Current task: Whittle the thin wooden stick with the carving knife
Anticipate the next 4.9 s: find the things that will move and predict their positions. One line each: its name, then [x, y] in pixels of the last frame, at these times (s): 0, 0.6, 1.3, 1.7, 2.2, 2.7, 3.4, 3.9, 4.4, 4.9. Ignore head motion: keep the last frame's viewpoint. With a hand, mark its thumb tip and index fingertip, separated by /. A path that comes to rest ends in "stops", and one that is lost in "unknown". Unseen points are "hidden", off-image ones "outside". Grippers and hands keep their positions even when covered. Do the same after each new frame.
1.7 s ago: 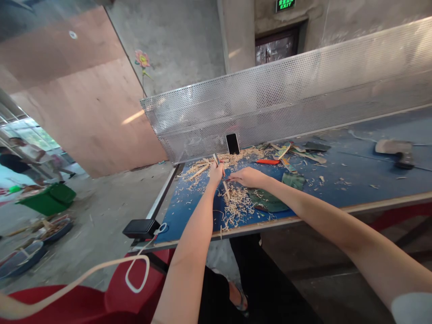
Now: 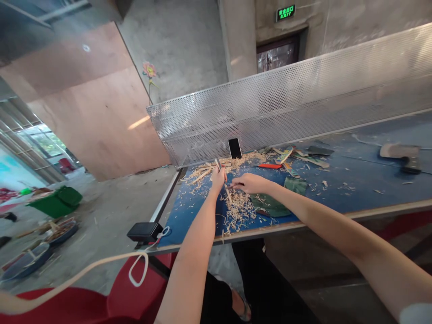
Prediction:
dark-handled carving knife: [235, 184] [235, 184] [239, 175] [239, 177] [235, 182] [232, 182] stops
left hand: [224, 167]/[225, 167] [224, 166]/[224, 166] [222, 166]/[221, 167] [222, 163]/[221, 163] [219, 157]/[220, 167] [218, 157]/[220, 167] stops
right hand: [234, 187]/[233, 191] [236, 185]/[234, 189] [237, 178]/[235, 179] [237, 180]/[235, 181] [234, 183]/[231, 184] [234, 185]/[230, 185] [233, 186]/[229, 187] [233, 184]/[232, 185] [233, 184]/[231, 186] [233, 187]/[233, 189]

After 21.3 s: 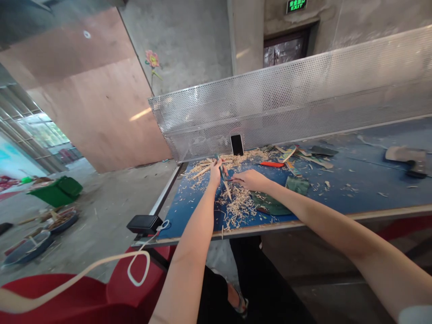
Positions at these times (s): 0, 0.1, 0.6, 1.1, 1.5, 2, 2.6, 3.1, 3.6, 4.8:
dark-handled carving knife: [235, 180] [235, 180] [235, 180] [235, 180] [237, 192] [235, 180] stops
right hand: [234, 181]/[233, 182] [234, 182]/[233, 182] [233, 183]/[233, 186] [234, 182]/[231, 183] [239, 194]/[238, 198] [233, 180]/[233, 183] [234, 180]/[234, 183] [233, 181]/[232, 183] [233, 182]/[230, 182] [232, 183]/[231, 186]

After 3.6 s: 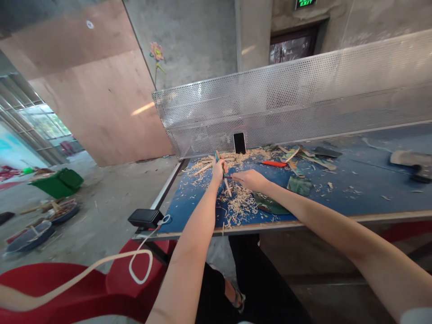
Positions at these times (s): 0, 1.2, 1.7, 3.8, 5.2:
dark-handled carving knife: [234, 178] [235, 178] [234, 178] [236, 177] [235, 188]
left hand: [226, 159]/[223, 158] [219, 151]/[224, 159] [221, 151]/[225, 159] [225, 155]/[224, 161] [216, 153]/[222, 159]
right hand: [234, 180]/[231, 179] [234, 181]/[232, 183] [234, 180]/[232, 181] [235, 181]/[234, 184] [236, 191]/[236, 194]

